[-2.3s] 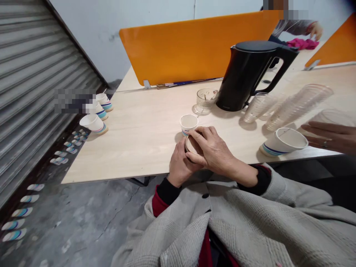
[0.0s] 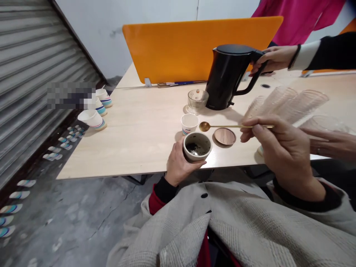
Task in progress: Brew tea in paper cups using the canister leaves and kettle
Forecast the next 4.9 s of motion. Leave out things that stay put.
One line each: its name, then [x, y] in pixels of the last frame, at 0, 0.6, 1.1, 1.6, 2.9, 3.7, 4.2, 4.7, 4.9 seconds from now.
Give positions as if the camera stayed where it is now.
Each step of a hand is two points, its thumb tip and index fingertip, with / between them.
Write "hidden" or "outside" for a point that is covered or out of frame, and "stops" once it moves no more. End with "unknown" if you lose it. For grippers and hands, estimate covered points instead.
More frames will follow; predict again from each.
long golden spoon: [225, 126] [208, 144] [207, 146] [212, 132] [200, 119] [210, 135] [210, 139] [220, 131] [221, 130]
right hand: [252, 125]/[244, 125] [217, 144]/[209, 149] [210, 139]/[211, 146] [223, 117]/[223, 124] [212, 115]/[208, 119] [218, 130]/[215, 135] [214, 133]/[213, 140] [227, 121]/[226, 129] [233, 117]/[231, 125]

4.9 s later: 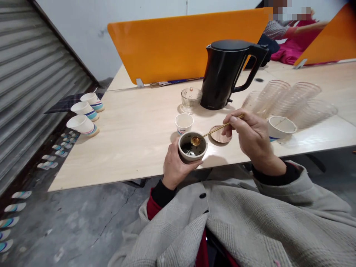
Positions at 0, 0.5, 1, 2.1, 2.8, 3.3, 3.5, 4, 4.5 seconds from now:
round wooden canister lid: [220, 135] [220, 135] [220, 135] [220, 135] [217, 150] [214, 136] [203, 136] [188, 143] [190, 149]
long golden spoon: [214, 131] [216, 125] [199, 93] stops
right hand: [227, 115]/[225, 124] [236, 107]/[234, 116] [204, 83]/[201, 89] [218, 127]/[214, 117] [208, 160]/[207, 139] [208, 169]/[203, 129] [195, 164]/[190, 128] [182, 158]/[181, 137] [201, 156]/[195, 126]

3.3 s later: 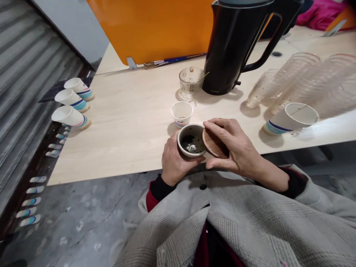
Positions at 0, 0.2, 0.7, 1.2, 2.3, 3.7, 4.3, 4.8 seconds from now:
grey ceramic tea canister: [192, 142] [188, 143] [184, 146] [186, 151] [164, 81] [167, 83] stops
round wooden canister lid: [215, 143] [200, 142] [181, 145] [186, 150] [162, 68] [166, 72] stops
left hand: [206, 158]/[183, 130] [206, 158]/[183, 129] [203, 153]/[182, 128] [197, 159]/[174, 132] [170, 84]/[157, 74] [172, 90]/[164, 72] [151, 100]/[140, 92] [154, 109]/[146, 101]
right hand: [207, 169]/[203, 122] [192, 164]/[187, 120] [178, 154]/[178, 130] [199, 154]/[194, 118] [211, 140]/[207, 129] [202, 88]/[209, 76] [198, 76]/[194, 83] unknown

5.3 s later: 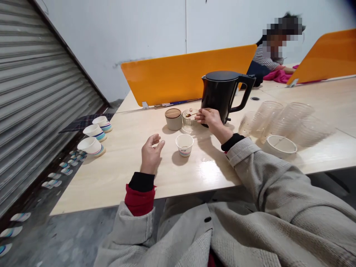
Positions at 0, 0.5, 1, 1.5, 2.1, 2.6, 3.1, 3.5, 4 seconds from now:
left hand: [164, 141]/[160, 135] [164, 141]/[161, 137] [165, 142]/[163, 138] [165, 142]/[163, 138] stops
right hand: [202, 110]/[199, 111] [194, 115]/[192, 118] [199, 110]/[199, 112] [205, 110]/[203, 110] [197, 114]/[196, 117] [203, 109]/[202, 111] [205, 111]/[203, 112] [200, 117]/[201, 114] [244, 80]/[251, 77]

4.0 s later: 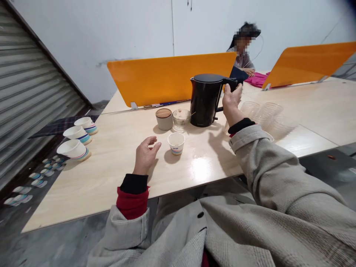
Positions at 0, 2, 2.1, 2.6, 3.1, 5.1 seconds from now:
black electric kettle: [206, 99] [219, 119] [225, 126] [233, 148] [227, 150] [222, 149]
left hand: [160, 143]/[158, 139] [160, 143]/[158, 138] [159, 142]/[157, 137] [218, 172]/[202, 145] [218, 169]/[210, 151] [210, 162]/[208, 151]
right hand: [228, 83]/[233, 80] [238, 108]/[244, 120] [250, 117]/[258, 130] [267, 128]/[284, 142] unknown

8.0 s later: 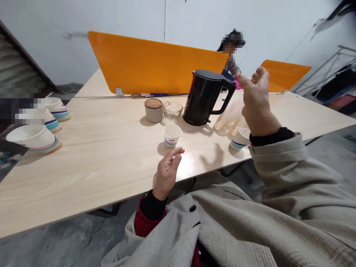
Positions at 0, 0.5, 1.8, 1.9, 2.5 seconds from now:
clear plastic cup: [222, 119] [222, 119] [221, 129] [221, 130] [262, 152]

